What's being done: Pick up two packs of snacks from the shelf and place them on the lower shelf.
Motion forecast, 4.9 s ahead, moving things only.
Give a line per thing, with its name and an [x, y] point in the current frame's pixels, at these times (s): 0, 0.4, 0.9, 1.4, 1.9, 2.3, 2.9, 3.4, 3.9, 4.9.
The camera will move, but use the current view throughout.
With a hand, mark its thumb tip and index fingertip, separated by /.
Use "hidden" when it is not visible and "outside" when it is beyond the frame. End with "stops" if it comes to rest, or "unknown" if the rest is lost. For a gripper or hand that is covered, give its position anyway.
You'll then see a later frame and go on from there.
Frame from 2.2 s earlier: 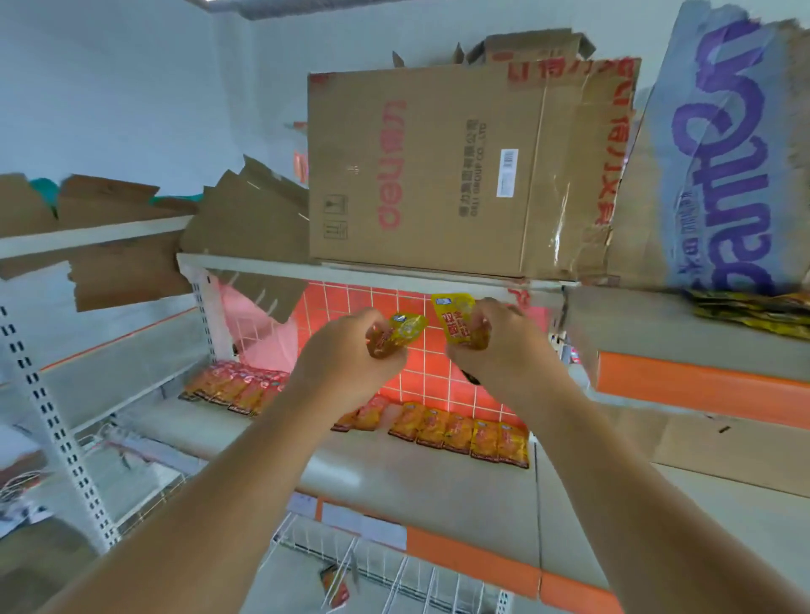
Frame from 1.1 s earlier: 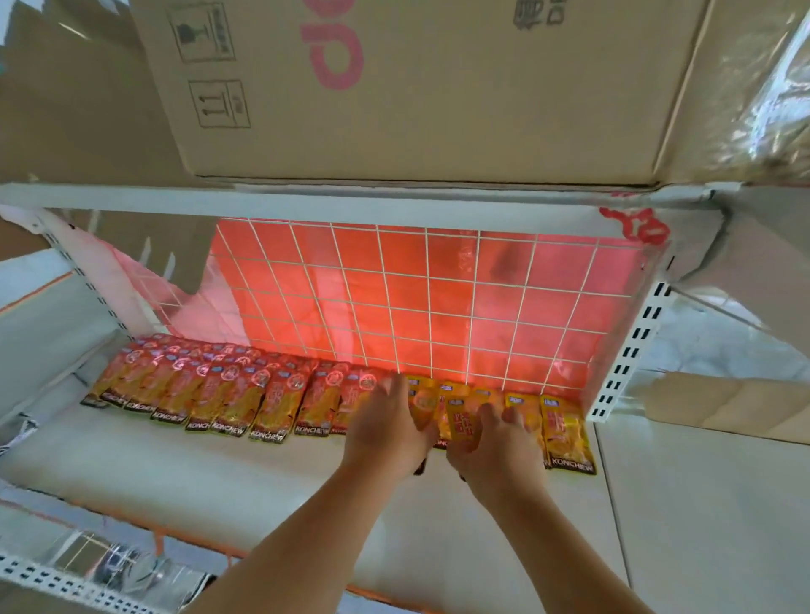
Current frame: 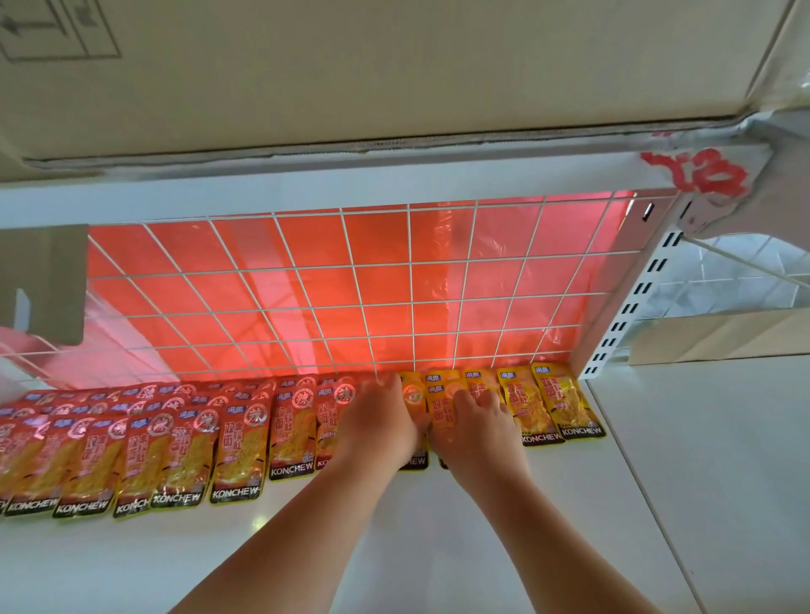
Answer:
yellow snack pack: [414, 411] [414, 412] [412, 411] [409, 432] stops
left hand: [426, 407]/[395, 382] [425, 408]/[394, 382] [425, 404]/[394, 381] [444, 365]/[437, 339] [658, 158]/[658, 124] unknown
right hand: [432, 422]/[455, 407] [430, 419]/[453, 405] [431, 417]/[451, 403] [448, 363]/[452, 345] [692, 151]/[705, 90] unknown

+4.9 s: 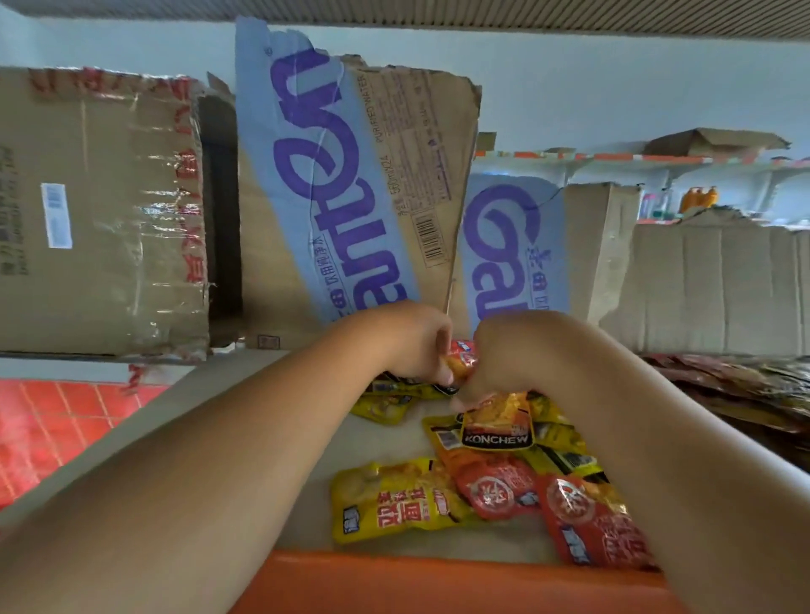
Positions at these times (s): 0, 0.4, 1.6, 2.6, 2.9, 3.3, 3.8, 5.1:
red snack pack: [458, 363] [449, 368] [429, 345] outside hidden outside outside outside
red snack pack: [496, 418] [524, 407] [487, 314] outside hidden outside outside outside
left hand: [454, 381]/[446, 356] [430, 391]/[432, 360] [421, 366]/[416, 339] outside unknown
right hand: [454, 407]/[493, 367] [487, 397]/[487, 373] [468, 317]/[492, 301] outside unknown

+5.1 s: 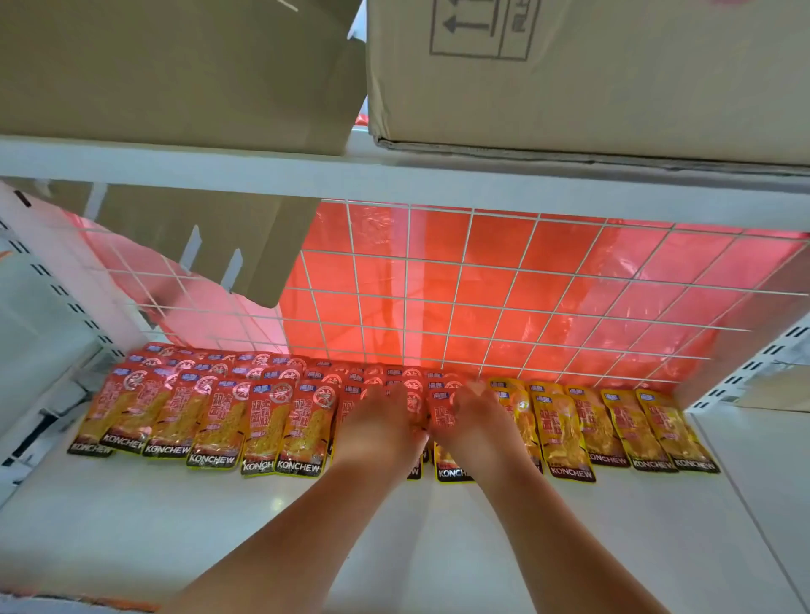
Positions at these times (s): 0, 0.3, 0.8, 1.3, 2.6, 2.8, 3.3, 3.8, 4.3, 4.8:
red snack pack: [413, 411] [413, 411] [413, 418] [411, 427] [408, 462] [408, 462] [408, 462] hidden hidden hidden
red snack pack: [444, 428] [444, 428] [442, 432] [442, 434] [451, 448] [451, 448] [451, 448] hidden hidden hidden
left hand: [420, 425]/[406, 399] [426, 427]/[401, 401] [415, 434]/[399, 418] [408, 441]/[390, 409] [445, 397]/[442, 358] [490, 380]/[494, 326] unknown
right hand: [427, 422]/[448, 394] [429, 422]/[447, 385] [443, 434]/[449, 408] [439, 435]/[450, 407] [452, 383]/[456, 359] [501, 364]/[499, 332] unknown

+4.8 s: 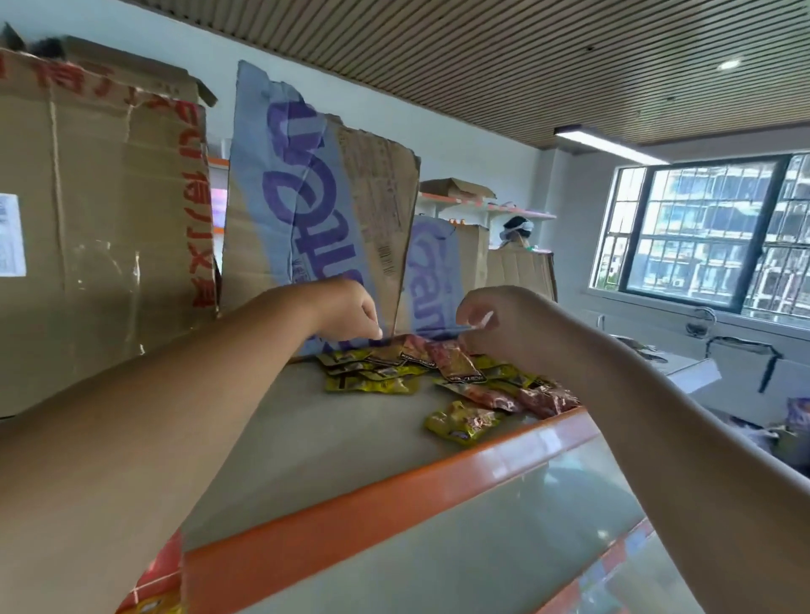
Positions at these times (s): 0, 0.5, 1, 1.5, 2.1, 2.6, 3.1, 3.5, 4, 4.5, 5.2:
yellow snack pack: hidden hidden hidden [389, 377] [380, 354] [348, 360] [344, 396] [325, 399] [347, 346] [334, 308] hidden
yellow snack pack: hidden hidden hidden hidden [409, 343] [414, 368] [415, 380] [408, 380] [415, 330] [429, 302] hidden
left hand: [383, 331]/[379, 333] [369, 365]/[364, 354] [367, 379]/[362, 380] [363, 365]/[360, 371] [353, 327]/[358, 333] [305, 352]/[318, 341] [352, 394]/[324, 382] [341, 396]/[319, 383] [322, 365]/[319, 340] [299, 340]/[284, 300] unknown
right hand: [463, 338]/[456, 325] [412, 358]/[403, 353] [401, 388]/[383, 374] [393, 372]/[380, 372] [381, 342]/[365, 323] [397, 344]/[379, 351] [386, 395]/[369, 385] [395, 401]/[394, 376] [391, 352]/[391, 333] [376, 326]/[381, 297] unknown

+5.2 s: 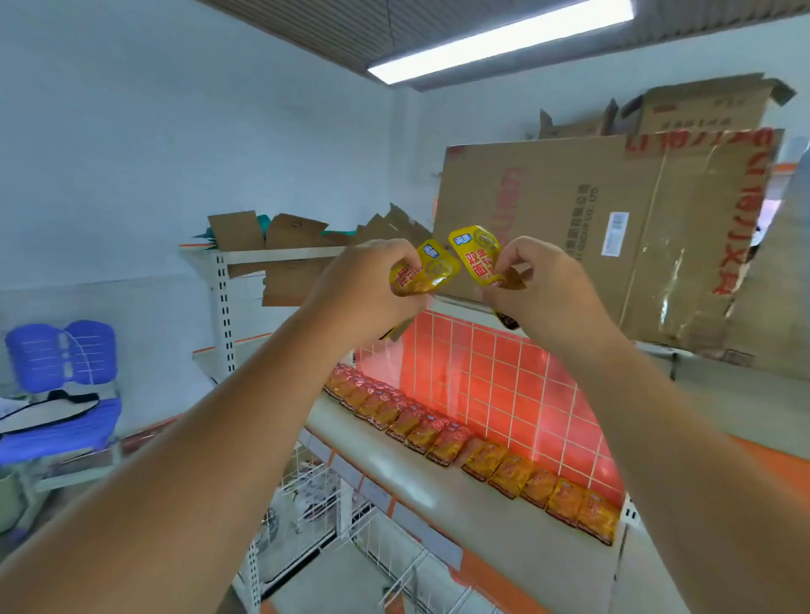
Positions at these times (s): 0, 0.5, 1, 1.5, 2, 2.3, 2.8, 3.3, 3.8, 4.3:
yellow snack pack: [424, 270] [385, 324] [480, 381] [538, 467] [542, 497] [539, 503] [540, 504] [533, 496] [502, 430] [502, 430]
yellow snack pack: [482, 262] [426, 324] [522, 394] [562, 476] [560, 494] [559, 499] [560, 502] [558, 495] [519, 431] [519, 431]
left hand: [433, 298]/[420, 270] [393, 345]/[382, 325] [490, 398]/[476, 381] [549, 466]/[532, 445] [541, 488]/[540, 470] [537, 485]/[541, 473] [540, 489]/[542, 472] [555, 475]/[551, 462] [551, 377]/[560, 373] [586, 298]/[598, 296]
right hand: [481, 294]/[499, 282] [425, 346]/[440, 338] [516, 413]/[530, 404] [561, 479]/[577, 482] [546, 490]/[575, 503] [546, 493]/[571, 502] [547, 497]/[570, 504] [553, 483]/[572, 489] [565, 380]/[563, 372] [621, 300]/[623, 299]

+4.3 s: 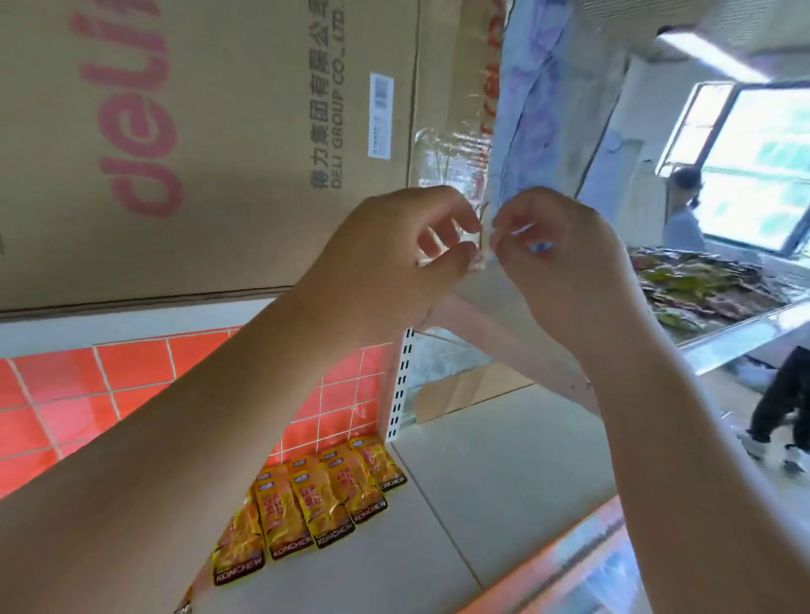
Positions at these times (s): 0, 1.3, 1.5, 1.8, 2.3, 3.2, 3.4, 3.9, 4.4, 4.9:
yellow snack pack: hidden [668, 273] [668, 273] [668, 273] [668, 273] [637, 285] [629, 285] [618, 276] [673, 251] [776, 219]
yellow snack pack: hidden [607, 289] [607, 289] [607, 289] [607, 289] [594, 294] [628, 291] [618, 286] [624, 242] [689, 203]
left hand: [469, 246]/[477, 238] [675, 259]/[658, 257] [623, 273]/[601, 264] [599, 286]/[590, 281] [571, 271]/[596, 275] [588, 304]/[533, 297] [579, 308]/[532, 291] [565, 295]/[530, 276] [576, 268]/[569, 252] [646, 252]/[640, 218]
right hand: [500, 238]/[492, 233] [744, 264]/[730, 265] [693, 252]/[679, 256] [637, 283]/[645, 275] [610, 299]/[591, 281] [584, 277]/[560, 277] [602, 289]/[585, 286] [600, 296]/[596, 278] [612, 255]/[601, 230] [674, 223]/[671, 202]

